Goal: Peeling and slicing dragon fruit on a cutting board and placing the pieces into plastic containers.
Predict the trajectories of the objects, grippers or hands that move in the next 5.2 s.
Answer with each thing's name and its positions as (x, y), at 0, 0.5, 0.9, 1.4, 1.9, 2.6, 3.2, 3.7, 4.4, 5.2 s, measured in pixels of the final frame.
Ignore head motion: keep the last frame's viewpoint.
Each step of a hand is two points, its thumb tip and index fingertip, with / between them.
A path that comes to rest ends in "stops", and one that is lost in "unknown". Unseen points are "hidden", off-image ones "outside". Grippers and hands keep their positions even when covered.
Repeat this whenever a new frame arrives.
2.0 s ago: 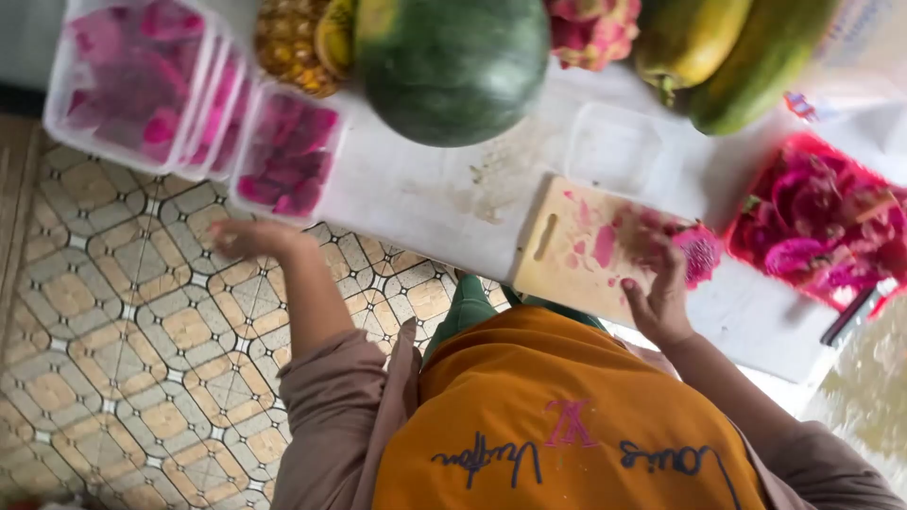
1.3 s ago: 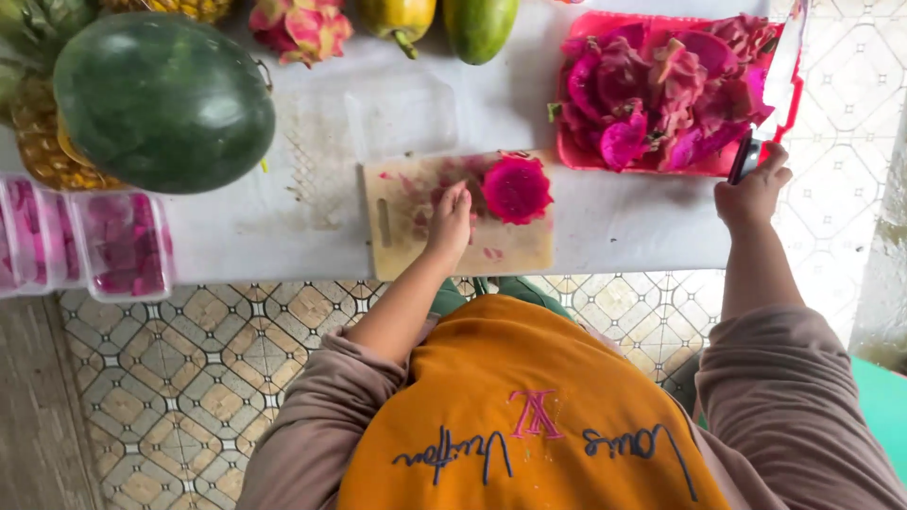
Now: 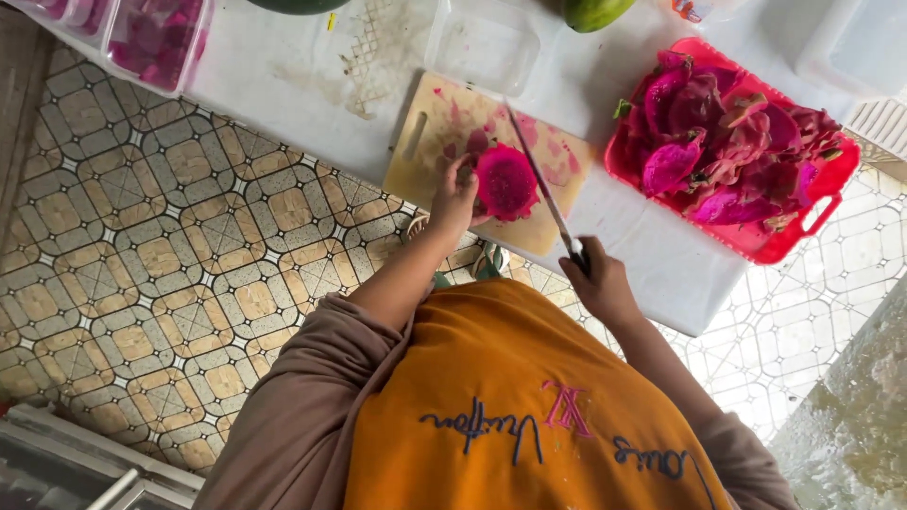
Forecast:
black-handled kitchen knife: (546, 191) (521, 211) (519, 210) (501, 182) (708, 202) (840, 238) (844, 241) (805, 188) (765, 218) (765, 218)
cut dragon fruit piece: (506, 183) (501, 182) (502, 181) (499, 176) (445, 186) (444, 184) (449, 186) (459, 193) (442, 197) (453, 180)
left hand: (475, 173)/(468, 157) (469, 173)/(468, 155) (469, 169)/(468, 159) (456, 167)/(454, 157) (429, 149)/(421, 164) (424, 159)/(436, 153) (423, 167)/(434, 161) (434, 174)/(445, 167) (407, 173)/(415, 170) (379, 158)/(393, 151)
right hand: (562, 263)/(574, 247) (553, 277)/(566, 282) (547, 270)/(562, 273) (522, 239)/(538, 241) (653, 261)/(678, 257) (748, 283)/(801, 266) (794, 296)/(794, 275) (739, 248)/(776, 215) (476, 217)/(489, 189) (517, 199)/(515, 176)

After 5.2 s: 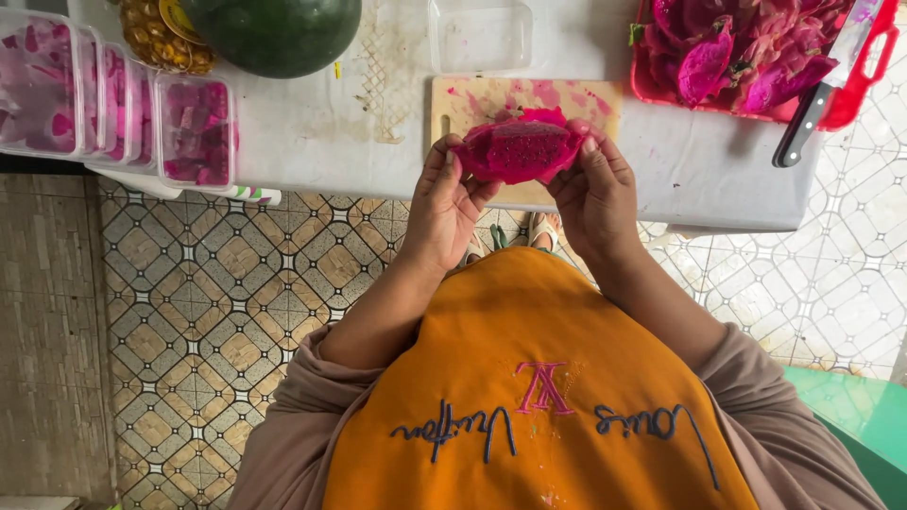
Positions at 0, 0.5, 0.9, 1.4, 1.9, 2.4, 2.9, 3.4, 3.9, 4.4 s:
black-handled kitchen knife: (832, 76) (832, 76) (832, 76) (875, 58) (593, 77) (550, 72) (560, 97) (556, 84) (548, 85) (526, 89)
cut dragon fruit piece: (520, 150) (524, 159) (531, 126) (484, 53) (470, 32) (465, 28) (453, 42) (460, 36) (459, 39) (454, 56)
left hand: (451, 152)/(459, 143) (467, 157)/(473, 148) (488, 120)/(492, 109) (457, 61)/(458, 54) (433, 34)/(437, 31) (424, 29)/(428, 25) (420, 31)/(424, 29) (423, 23)/(425, 20) (423, 28)/(426, 25) (413, 56)/(417, 54)
right hand: (588, 143)/(576, 124) (579, 152)/(571, 137) (696, 106)/(700, 104) (818, 148)/(836, 123) (647, 146)/(655, 119) (598, 138)/(608, 115) (611, 156)/(615, 134) (617, 143)/(617, 115) (606, 141)/(606, 116) (578, 153)/(580, 127)

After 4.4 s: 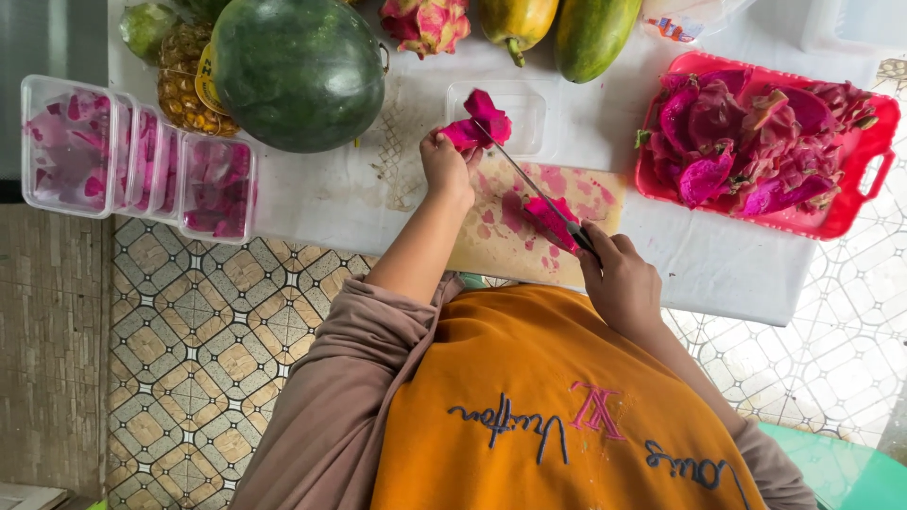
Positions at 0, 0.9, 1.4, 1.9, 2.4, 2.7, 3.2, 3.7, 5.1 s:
black-handled kitchen knife: (539, 191) (563, 199) (573, 203) (862, 285) (866, 350) (716, 254) (603, 202) (551, 213) (488, 206)
cut dragon fruit piece: (473, 127) (472, 124) (469, 140) (781, 183) (860, 154) (851, 186) stops
dragon fruit wedge: (551, 222) (551, 222) (551, 222) (551, 222) (551, 222) (551, 222) (551, 229) (472, 242) (538, 238)
left hand: (434, 135)/(438, 131) (435, 123)/(440, 116) (427, 135)/(433, 130) (812, 153)/(820, 163) (887, 143)/(906, 122) (546, 165)/(543, 165) (523, 212)/(527, 200) (438, 227)/(447, 220) (474, 228)/(473, 220)
right hand: (584, 254)/(587, 229) (612, 253)/(615, 229) (608, 262)/(615, 238) (798, 370)/(788, 369) (807, 403)/(807, 407) (711, 318)/(709, 310) (588, 273)/(589, 263) (581, 251)/(590, 232) (607, 221)/(599, 217)

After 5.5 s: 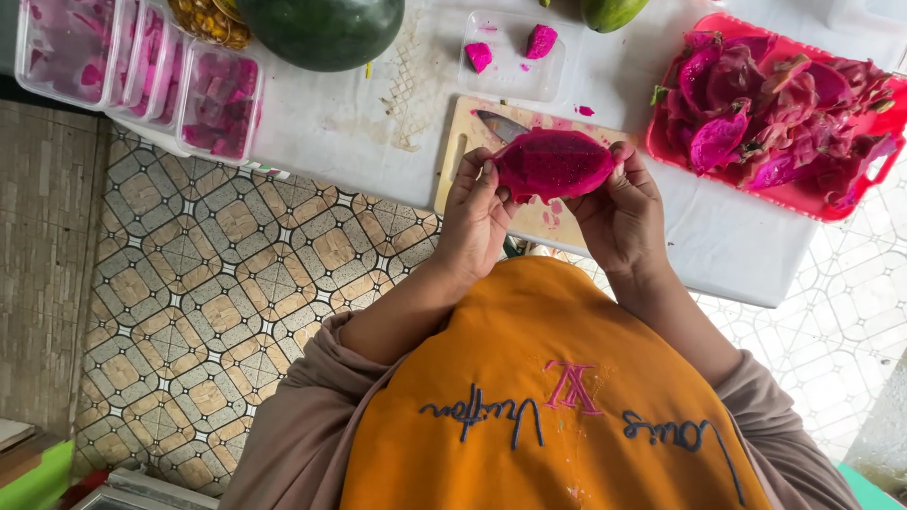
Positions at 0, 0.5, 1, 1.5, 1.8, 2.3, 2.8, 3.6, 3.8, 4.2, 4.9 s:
black-handled kitchen knife: (503, 127) (503, 127) (555, 164) (590, 165) (569, 129) (569, 139) (577, 125) (564, 125) (557, 131) (551, 141) (563, 139)
dragon fruit wedge: (554, 164) (556, 175) (500, 112) (499, 62) (510, 43) (517, 30) (497, 23) (495, 24) (499, 46) (495, 57) (490, 53)
left hand: (487, 163)/(489, 155) (489, 170)/(493, 163) (444, 117)/(442, 115) (444, 72)/(433, 67) (457, 62)/(447, 53) (466, 58)/(464, 52) (454, 47)/(459, 33) (457, 48)/(460, 37) (457, 63)/(459, 54) (452, 72)/(450, 66) (452, 67)/(460, 57)
right hand: (615, 166)/(614, 164) (607, 170)/(608, 171) (593, 220)/(599, 188) (613, 233)/(611, 222) (596, 204)/(597, 196) (591, 191)/(595, 202) (620, 194)/(623, 162) (608, 192)/(614, 162) (590, 190)/(597, 164) (584, 194)/(586, 176) (606, 203)/(611, 173)

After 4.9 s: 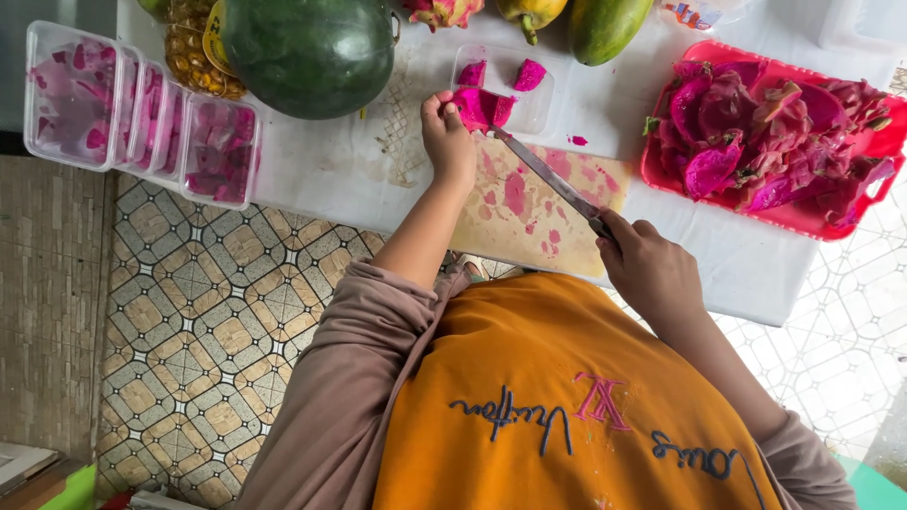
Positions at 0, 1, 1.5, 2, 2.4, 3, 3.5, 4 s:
black-handled kitchen knife: (556, 184) (590, 181) (788, 292) (826, 361) (806, 286) (617, 204) (622, 257) (638, 233)
dragon fruit wedge: (479, 109) (482, 118) (831, 169) outside hidden hidden hidden hidden
pink dragon fruit: (442, 11) (442, 11) (442, 11) (442, 11) (442, 11) (442, 11) outside hidden
left hand: (445, 109)/(453, 98) (443, 111)/(446, 103) (842, 136)/(868, 131) outside (870, 98)/(894, 67) (485, 52)/outside (450, 27)/outside unknown
right hand: (602, 243)/(606, 213) (620, 246)/(624, 222) (749, 356)/(740, 364) (788, 414)/(775, 409) (789, 354)/(781, 364) (633, 266)/(644, 253) (602, 314)/(617, 313) (626, 302)/(631, 293)

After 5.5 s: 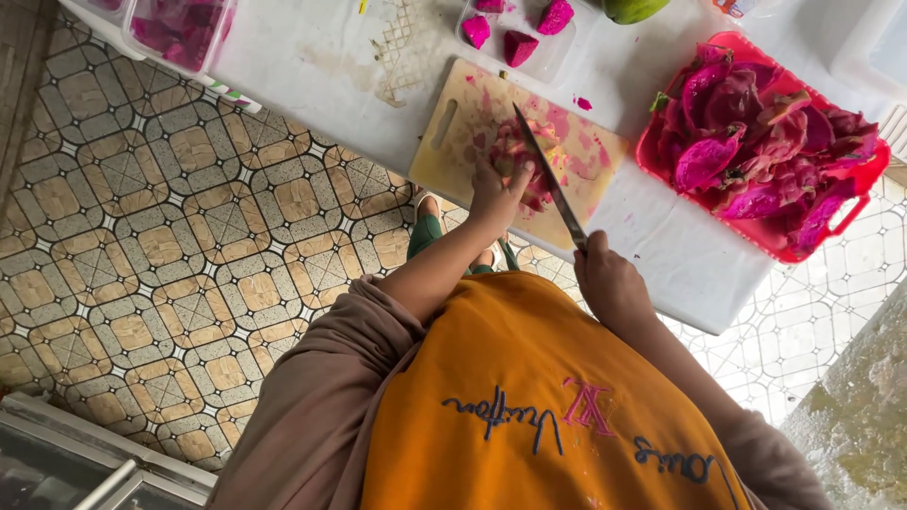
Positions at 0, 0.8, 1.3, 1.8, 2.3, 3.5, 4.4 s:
black-handled kitchen knife: (553, 184) (529, 182) (530, 183) (512, 191) (504, 184) (560, 228) (575, 211)
pink dragon fruit: (529, 156) (517, 158) (501, 168) (483, 159) (484, 152) (430, 160) (438, 164)
dragon fruit half: hidden hidden (546, 154) (594, 120) stops
left hand: (533, 164)/(492, 158) (507, 156)/(488, 158) (498, 170)/(470, 162) (461, 172)/(452, 155) (462, 167)/(444, 131) (425, 119)/(421, 134) (410, 137)/(418, 143)
right hand: (577, 257)/(591, 256) (550, 247)/(562, 246) (548, 246)/(561, 247) (539, 258)/(553, 256) (529, 252)/(542, 252) (581, 260)/(597, 238) (478, 226)/(475, 210)

